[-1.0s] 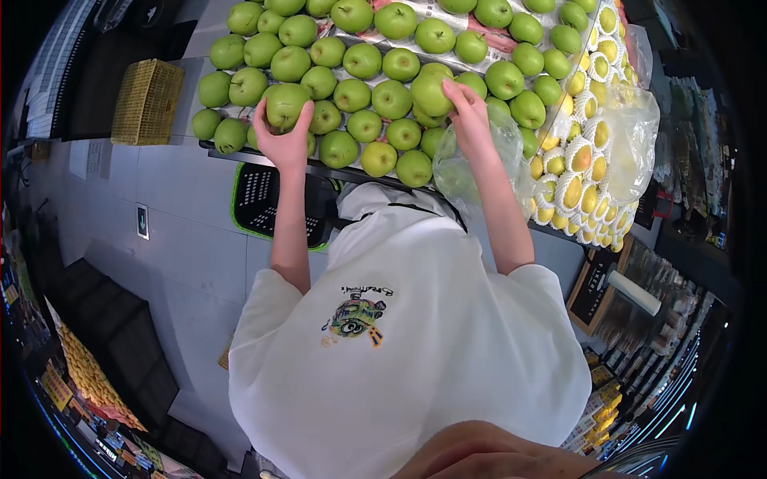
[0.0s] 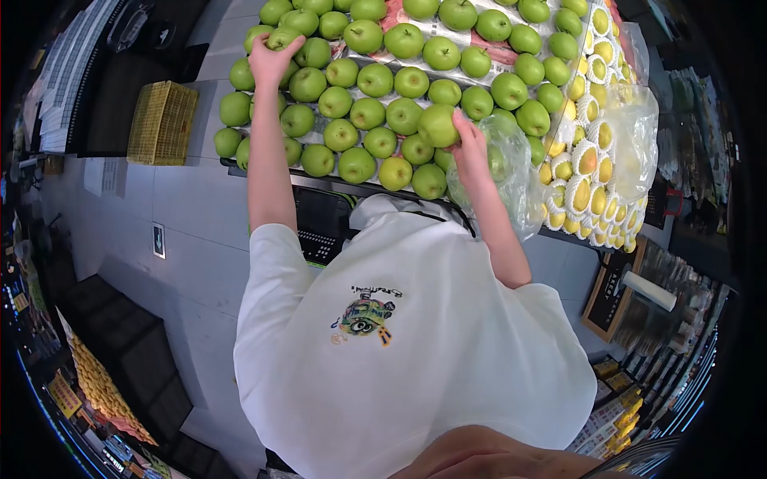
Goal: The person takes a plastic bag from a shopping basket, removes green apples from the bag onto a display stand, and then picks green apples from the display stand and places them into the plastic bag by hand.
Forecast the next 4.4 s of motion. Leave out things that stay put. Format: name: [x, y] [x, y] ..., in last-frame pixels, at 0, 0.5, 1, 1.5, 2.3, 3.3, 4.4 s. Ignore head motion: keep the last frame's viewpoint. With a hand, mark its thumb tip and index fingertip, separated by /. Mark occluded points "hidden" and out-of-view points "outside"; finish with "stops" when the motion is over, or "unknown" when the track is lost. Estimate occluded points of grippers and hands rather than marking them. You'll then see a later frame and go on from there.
green apple: [283, 41] [303, 102] [321, 120] [321, 114] [346, 73] [358, 83] [358, 86]
large yellow-green apple: [440, 125] [444, 126] [412, 141] [411, 148] [402, 87] [433, 97] [432, 97]
clear plastic bag: [501, 174] [501, 174] [501, 174] [501, 174] [501, 174] [501, 174] [535, 195]
left hand: [302, 39]/[267, 38] [322, 105]/[289, 90] [342, 125]/[309, 105] [345, 115]/[300, 95] [379, 75]/[340, 66] [379, 93]/[346, 62] [489, 180]/[489, 165]
right hand: [458, 112]/[444, 118] [455, 121]/[455, 115] [408, 144]/[420, 122] [407, 150]/[419, 129] [390, 86]/[413, 71] [419, 96]/[446, 83] [569, 215]/[583, 199]

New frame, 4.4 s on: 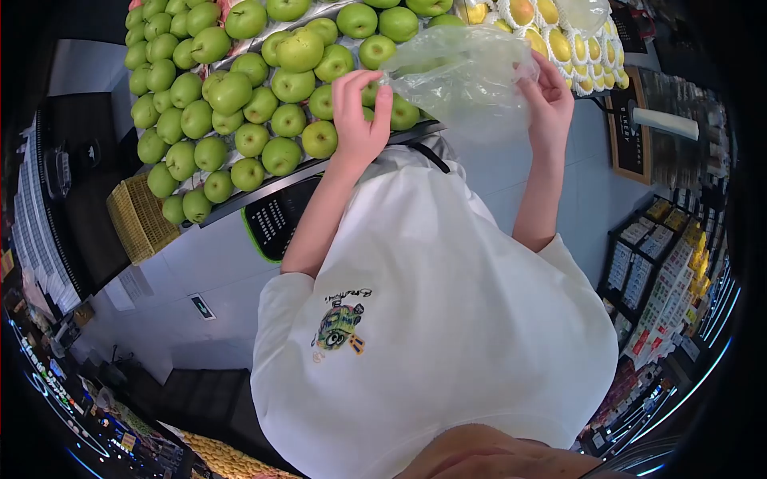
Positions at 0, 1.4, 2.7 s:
clear plastic bag: [461, 78] [574, 38] [525, 49]
left hand: [397, 93]/[386, 77] [405, 122]/[395, 110] [351, 170]/[344, 169]
right hand: [521, 78]/[529, 51] [590, 50]/[598, 49] [455, 132]/[456, 126]

